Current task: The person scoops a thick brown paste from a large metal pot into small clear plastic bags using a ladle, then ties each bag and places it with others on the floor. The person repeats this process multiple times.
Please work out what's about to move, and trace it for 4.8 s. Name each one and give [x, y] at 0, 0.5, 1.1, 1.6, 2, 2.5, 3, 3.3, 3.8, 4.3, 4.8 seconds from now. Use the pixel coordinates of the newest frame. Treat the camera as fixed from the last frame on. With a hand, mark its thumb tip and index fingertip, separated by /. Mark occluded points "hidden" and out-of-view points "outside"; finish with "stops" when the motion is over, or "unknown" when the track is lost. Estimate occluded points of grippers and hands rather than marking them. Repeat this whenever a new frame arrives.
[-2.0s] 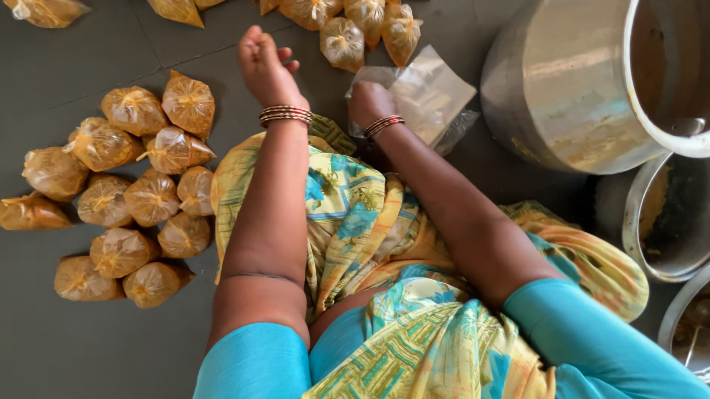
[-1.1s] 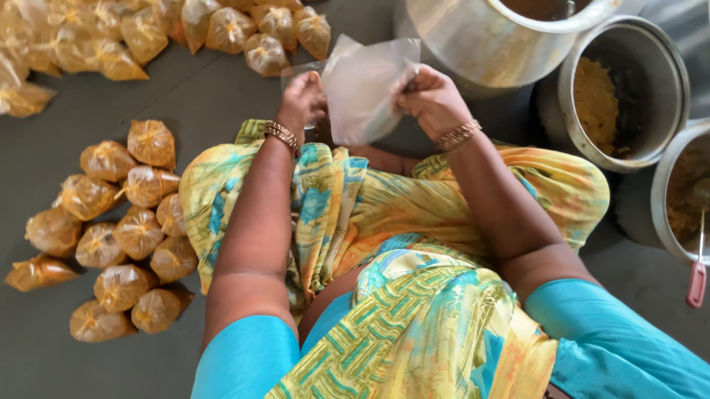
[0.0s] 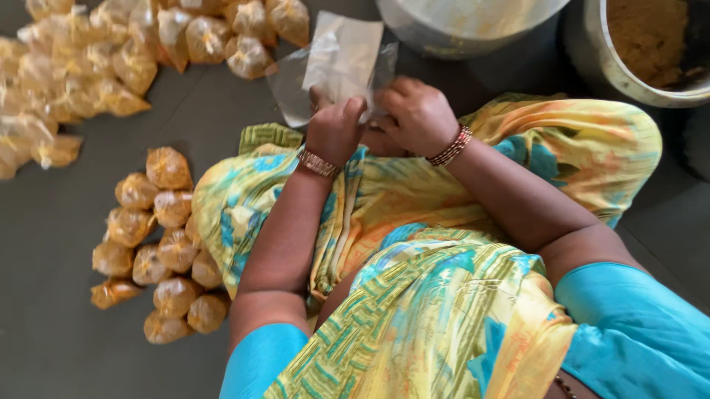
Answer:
small clear plastic bag: [372, 109] [363, 119] [343, 120] [369, 127] [361, 131] [358, 108] [369, 92] [374, 89] [398, 115] [384, 143] [353, 127]
left hand: [366, 122]/[357, 108] [354, 113]/[352, 109] [325, 119]/[320, 110] [351, 131]/[347, 128] [343, 128]/[336, 123] [319, 95]/[316, 81] [349, 96]/[344, 83] [357, 99]/[363, 78] [385, 155]/[382, 117] [363, 155]/[366, 129] [333, 134]/[333, 115]
right hand: [381, 122]/[382, 103] [381, 134]/[386, 118] [373, 140]/[370, 125] [378, 137]/[390, 107] [387, 127]/[380, 107] [395, 102]/[390, 78] [390, 90]/[399, 80] [393, 92]/[396, 76] [446, 158]/[434, 127] [442, 69]/[442, 54] outside

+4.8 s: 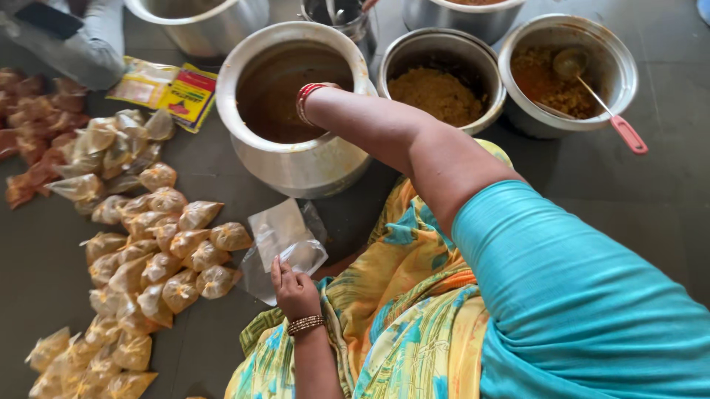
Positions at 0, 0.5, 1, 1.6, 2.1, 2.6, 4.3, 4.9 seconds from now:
small clear plastic bag: [303, 258] [303, 260] [309, 250] [286, 235] [261, 145] [262, 118] hidden [242, 164]
serving spoon with flat silvery handle: hidden hidden hidden [308, 97] [319, 83] [319, 38] [314, 71] [296, 96]
left hand: [291, 273]/[282, 260] [291, 274]/[283, 259] [300, 268]/[291, 251] [276, 247]/[264, 226] [240, 128]/[242, 118] [241, 110]/[235, 107] unknown
right hand: [313, 127]/[317, 123] [314, 113]/[323, 112] [318, 128]/[331, 130] [345, 87]/[344, 91] [358, 73]/[355, 75] [361, 27]/[368, 36] [365, 80]/[372, 73] [307, 128]/[309, 126]

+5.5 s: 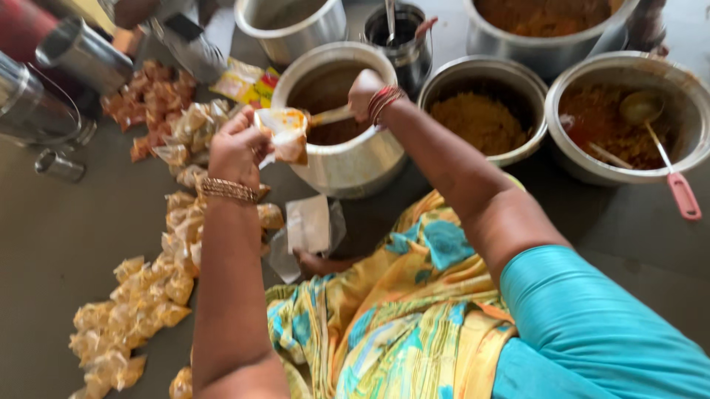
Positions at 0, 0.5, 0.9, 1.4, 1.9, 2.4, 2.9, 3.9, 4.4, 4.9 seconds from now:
small clear plastic bag: [284, 135] [298, 131] [297, 136] [312, 189] [335, 220] [344, 232] [340, 228] stops
serving spoon with flat silvery handle: [330, 116] [358, 114] [356, 118] [354, 115] [359, 118] [360, 126] [349, 111] [425, 18] [433, 19] [366, 86]
left hand: [265, 130]/[263, 108] [279, 121]/[270, 103] [283, 123]/[279, 106] [302, 185]/[293, 166] [327, 230]/[318, 215] [341, 235]/[334, 221] [339, 234]/[331, 218] stops
right hand: [357, 104]/[358, 104] [390, 111]/[389, 108] [393, 114]/[390, 113] [393, 114]/[389, 113] [399, 125]/[397, 123] [403, 127]/[402, 128] [397, 112]/[394, 109] [466, 40]/[466, 31] [462, 43]/[463, 37] [367, 117]/[368, 114]

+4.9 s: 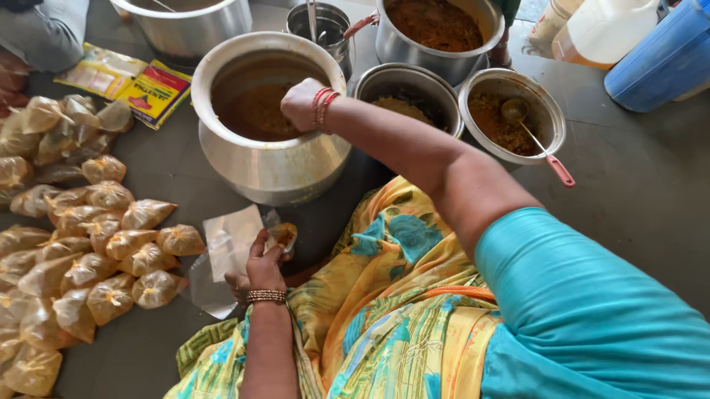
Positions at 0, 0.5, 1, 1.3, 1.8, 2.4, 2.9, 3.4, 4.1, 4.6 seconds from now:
small clear plastic bag: [282, 237] [274, 243] [277, 243] [274, 245] [262, 256] [269, 252] [275, 257] [272, 258] [281, 245] [285, 246]
serving spoon with flat silvery handle: [310, 85] [256, 133] [290, 103] [287, 117] [281, 126] [293, 124] [293, 134] [291, 134] [309, 119] [320, 103]
left hand: [281, 245]/[268, 229] [272, 250]/[258, 237] [275, 255]/[261, 241] [267, 255]/[255, 242] [261, 265]/[220, 270] [265, 265]/[249, 250] [274, 261]/[254, 247] [272, 261]/[253, 247] [275, 255]/[262, 242] [282, 255]/[267, 240]
right hand: [308, 118]/[308, 116] [285, 122]/[281, 121] [332, 118]/[329, 113] [330, 129]/[327, 124] [320, 139]/[318, 136] [321, 148]/[319, 147] [320, 153]/[319, 155] [319, 152]/[318, 152] [341, 133]/[338, 132] [359, 130]/[353, 121]

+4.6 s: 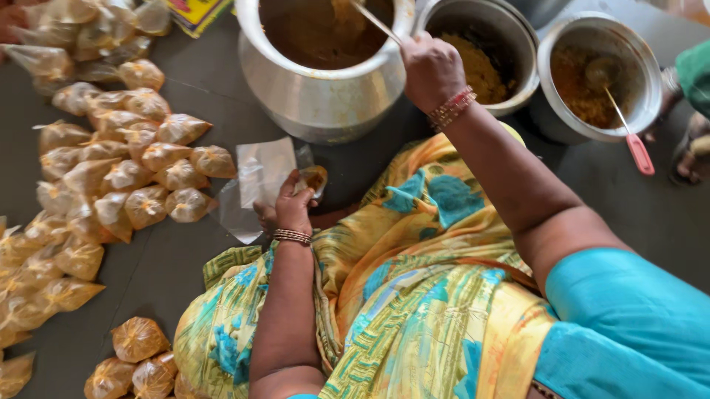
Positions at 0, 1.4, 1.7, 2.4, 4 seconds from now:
small clear plastic bag: [313, 181] [289, 185] [282, 186] [291, 183] [312, 170]
serving spoon with flat silvery handle: [372, 19] hidden [557, 123] [581, 112] hidden
left hand: [309, 190]/[295, 172] [285, 196]/[270, 178] [278, 199]/[264, 180] [286, 195]/[260, 179] [308, 178]/[302, 161]

